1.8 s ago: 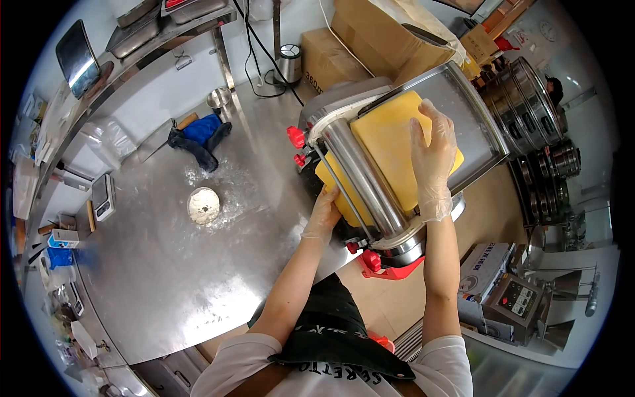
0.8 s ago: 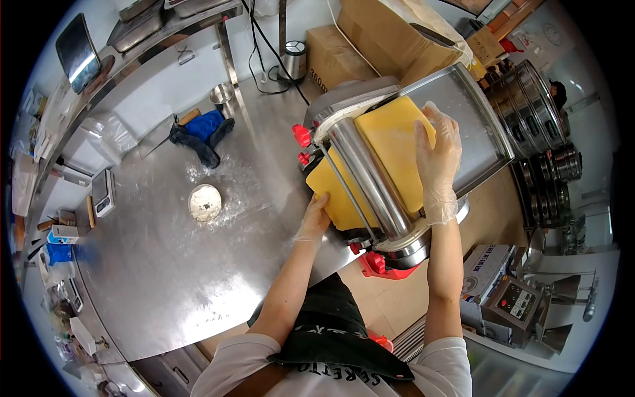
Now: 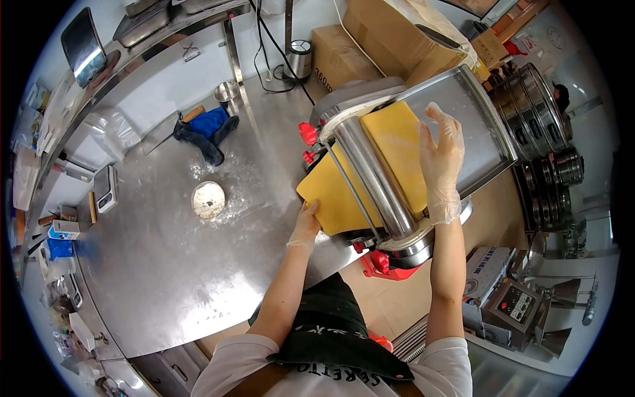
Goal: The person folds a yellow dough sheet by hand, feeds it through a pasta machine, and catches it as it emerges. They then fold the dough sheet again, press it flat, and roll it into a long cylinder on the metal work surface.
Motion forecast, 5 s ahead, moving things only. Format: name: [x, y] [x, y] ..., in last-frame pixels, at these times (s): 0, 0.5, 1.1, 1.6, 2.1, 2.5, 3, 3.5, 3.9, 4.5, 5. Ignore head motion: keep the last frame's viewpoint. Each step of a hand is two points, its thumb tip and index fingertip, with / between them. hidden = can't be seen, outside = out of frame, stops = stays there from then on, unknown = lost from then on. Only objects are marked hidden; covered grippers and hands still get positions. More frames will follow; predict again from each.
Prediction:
yellow dough: [394, 161] [343, 193] [343, 193] [334, 197] [327, 207] [321, 214] [313, 216] [296, 227] [299, 237] [183, 292] [184, 294]
left hand: [317, 199]/[316, 190] [309, 205]/[306, 197] [294, 216]/[294, 209] [276, 225]/[279, 219] [276, 240]/[283, 233] [272, 245]/[264, 231] [260, 255]/[247, 240] [247, 259]/[231, 245] [241, 270]/[223, 256] [127, 324]/[132, 318] [148, 309]/[134, 307]
right hand: [423, 124]/[432, 106] [422, 125]/[431, 106] [315, 281]/[304, 267] [310, 244]/[305, 236] [293, 273]/[288, 262] [336, 218]/[327, 213] [346, 201]/[338, 194] [369, 198]/[363, 191] [380, 205]/[377, 199] [270, 260]/[266, 257] [422, 221]/[414, 213]

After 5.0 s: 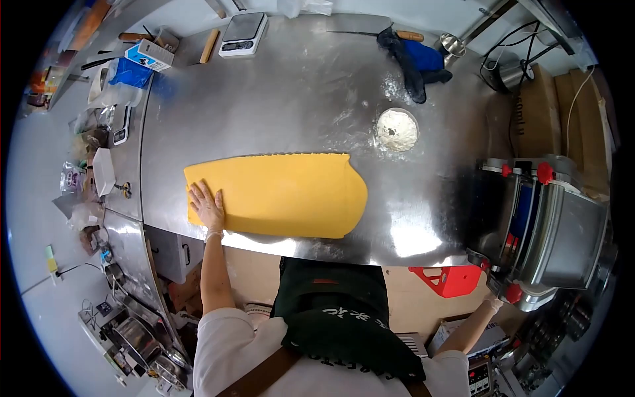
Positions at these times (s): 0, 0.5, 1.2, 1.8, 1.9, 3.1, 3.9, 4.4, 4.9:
yellow dough: [278, 196] [278, 196] [268, 196] stops
left hand: [219, 190]/[200, 180] [219, 190]/[200, 179] [320, 165]/[324, 155] [325, 196]/[325, 173] [325, 196]/[326, 173] [231, 178]/[235, 166] [209, 187]/[211, 173] [189, 176]/[193, 164] [194, 187]/[196, 171]
right hand: [523, 277]/[521, 266] [519, 271]/[518, 262] [331, 168]/[327, 158] [333, 191]/[330, 172] [333, 189]/[330, 170] [246, 183]/[244, 165] [221, 188]/[216, 174] [201, 180]/[199, 167] [202, 192]/[200, 172]

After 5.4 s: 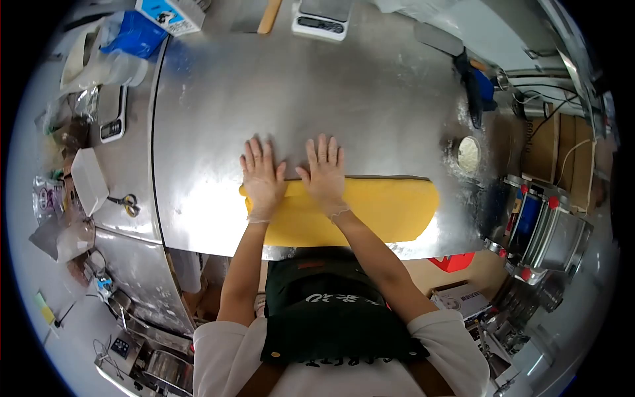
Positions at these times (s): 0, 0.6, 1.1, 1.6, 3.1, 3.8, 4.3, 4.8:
yellow dough: [345, 211] [359, 210] [363, 208] [365, 209] [348, 219] [343, 219] stops
left hand: [281, 161]/[264, 140] [364, 162]/[355, 139] [406, 167]/[403, 148] [405, 192]/[410, 172] [279, 179]/[283, 153] [261, 207]/[273, 192] [275, 178]/[264, 159] [271, 179]/[266, 161]
right hand: [301, 168]/[315, 140] [370, 161]/[381, 140] [410, 160]/[415, 143] [421, 187]/[420, 178] [317, 209]/[311, 182] [289, 210]/[277, 194] [285, 210]/[282, 194] [284, 185]/[285, 169]

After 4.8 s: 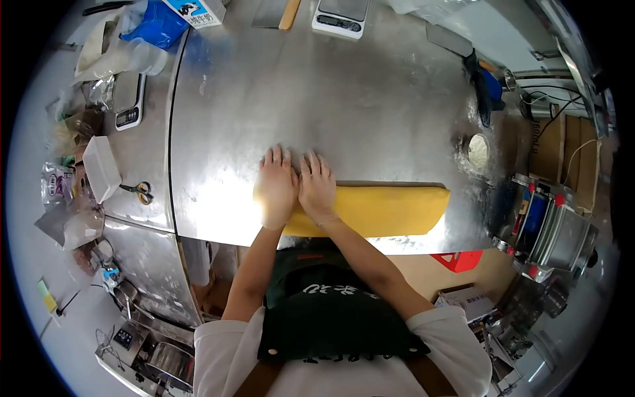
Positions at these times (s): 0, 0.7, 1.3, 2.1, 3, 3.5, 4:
yellow dough: [355, 209] [353, 212] [369, 207] [379, 208] [378, 214] [383, 217] [366, 222]
left hand: [290, 168]/[286, 150] [346, 172]/[341, 155] [398, 178]/[397, 162] [439, 180]/[441, 163] [412, 225]/[426, 213] [377, 201]/[391, 177] [333, 202]/[341, 180]
right hand: [302, 174]/[304, 159] [358, 168]/[360, 162] [406, 174]/[408, 170] [441, 169]/[438, 168] [427, 222]/[426, 213] [393, 209]/[397, 185] [343, 222]/[340, 194]

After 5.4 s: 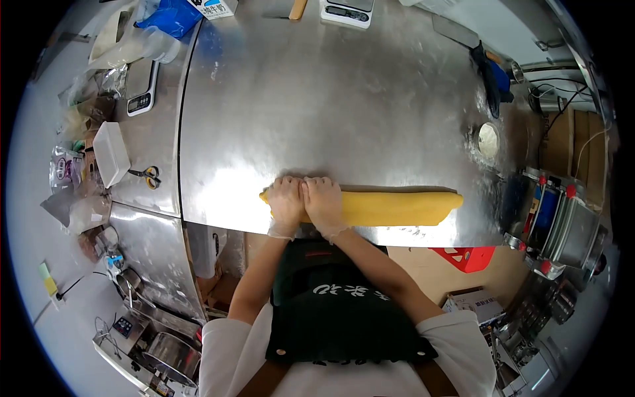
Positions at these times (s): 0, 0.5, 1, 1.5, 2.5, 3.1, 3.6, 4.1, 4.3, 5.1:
yellow dough: [363, 207] [362, 207] [366, 205] [373, 207] [387, 206] [385, 207] [384, 214] [375, 215] [367, 221] [358, 226]
left hand: [303, 182]/[300, 183] [308, 184]/[304, 182] [360, 185]/[354, 187] [409, 190]/[405, 191] [449, 192]/[446, 191] [423, 207]/[430, 184] [420, 239]/[429, 218] [366, 221]/[372, 193] [354, 231]/[362, 214] [305, 204]/[300, 188]
right hand: [305, 186]/[307, 180] [312, 186]/[313, 177] [363, 184]/[366, 178] [414, 184]/[416, 179] [454, 178]/[453, 176] [433, 209]/[431, 189] [429, 233]/[429, 219] [372, 225]/[371, 199] [370, 232]/[368, 214] [306, 213]/[309, 206]

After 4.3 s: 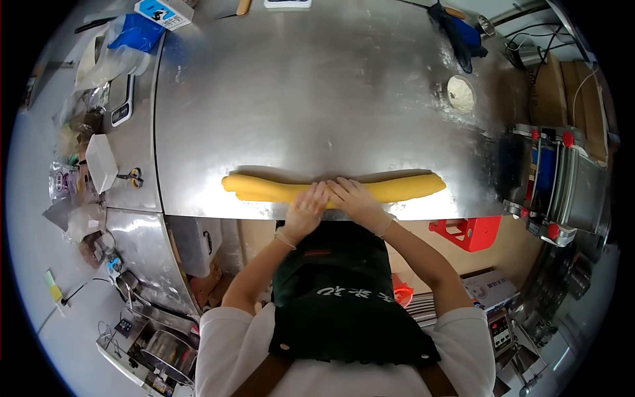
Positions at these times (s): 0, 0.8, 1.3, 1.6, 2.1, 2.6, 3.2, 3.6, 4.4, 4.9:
yellow dough: [332, 194] [318, 198] [319, 197] [326, 195] [338, 193] [349, 193] [350, 192] [350, 195] [337, 209] [336, 206]
left hand: [322, 207]/[326, 187] [262, 180]/[256, 166] [261, 181]/[256, 167] [326, 188]/[324, 179] [337, 184]/[334, 178] [388, 184]/[384, 176] [421, 176]/[417, 173] [390, 199]/[394, 171] [323, 219]/[323, 197] [287, 226]/[283, 194]
right hand: [337, 205]/[330, 185] [264, 190]/[267, 183] [264, 185]/[266, 181] [327, 183]/[330, 180] [341, 182]/[344, 176] [395, 180]/[398, 175] [424, 164]/[423, 162] [401, 197]/[400, 170] [330, 216]/[326, 196] [312, 233]/[311, 201]

